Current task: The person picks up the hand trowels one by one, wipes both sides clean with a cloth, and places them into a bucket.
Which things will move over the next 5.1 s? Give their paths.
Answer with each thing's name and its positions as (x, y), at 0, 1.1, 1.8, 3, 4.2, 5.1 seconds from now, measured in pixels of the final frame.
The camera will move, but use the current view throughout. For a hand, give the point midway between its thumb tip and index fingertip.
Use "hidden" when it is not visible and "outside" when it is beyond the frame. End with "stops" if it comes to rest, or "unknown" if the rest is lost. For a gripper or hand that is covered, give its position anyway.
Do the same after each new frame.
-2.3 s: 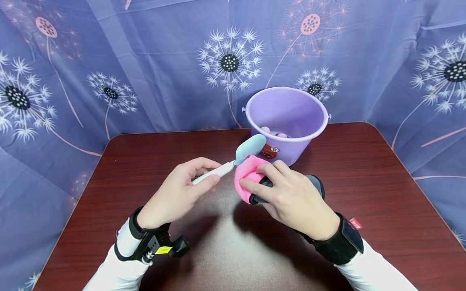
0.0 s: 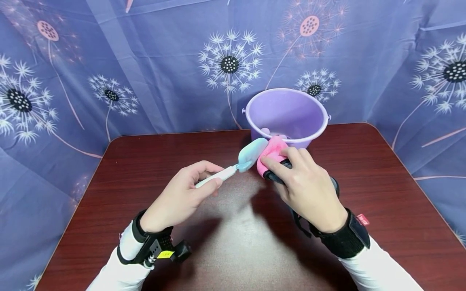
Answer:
pink and dark gray cloth: (280, 165) (264, 180) (260, 186) (275, 167) (278, 165) (265, 181)
right hand: (273, 167) (255, 190) (253, 194) (266, 170) (268, 169) (260, 188)

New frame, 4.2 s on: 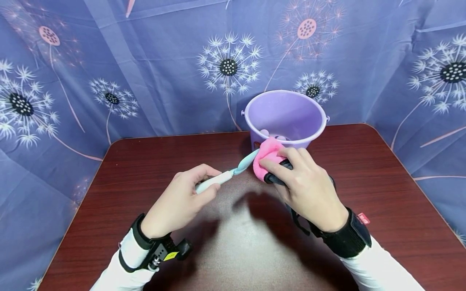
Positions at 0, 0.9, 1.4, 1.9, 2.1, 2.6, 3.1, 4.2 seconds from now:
light blue hand trowel with white handle: (229, 174) (229, 172) (228, 169) (223, 161) (221, 154) (229, 128) (247, 114) (267, 113)
pink and dark gray cloth: (277, 166) (264, 182) (264, 186) (263, 189) (264, 189) (264, 191) (264, 192) (265, 197)
left hand: (223, 184) (224, 182) (222, 180) (217, 172) (214, 165) (219, 138) (236, 120) (265, 114)
right hand: (267, 170) (259, 189) (259, 193) (259, 196) (260, 196) (260, 198) (260, 200) (263, 205)

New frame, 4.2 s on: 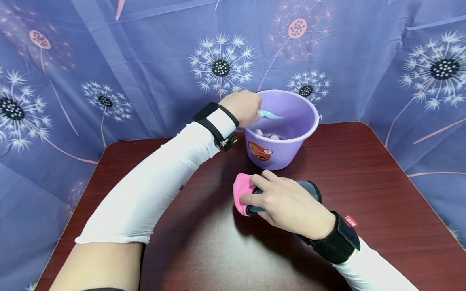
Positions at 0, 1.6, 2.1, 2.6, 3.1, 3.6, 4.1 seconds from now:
light blue hand trowel with white handle: (260, 113) hidden hidden (259, 131) stops
left hand: (259, 114) (265, 129) (263, 125) (266, 105) (252, 97) (228, 109) unknown

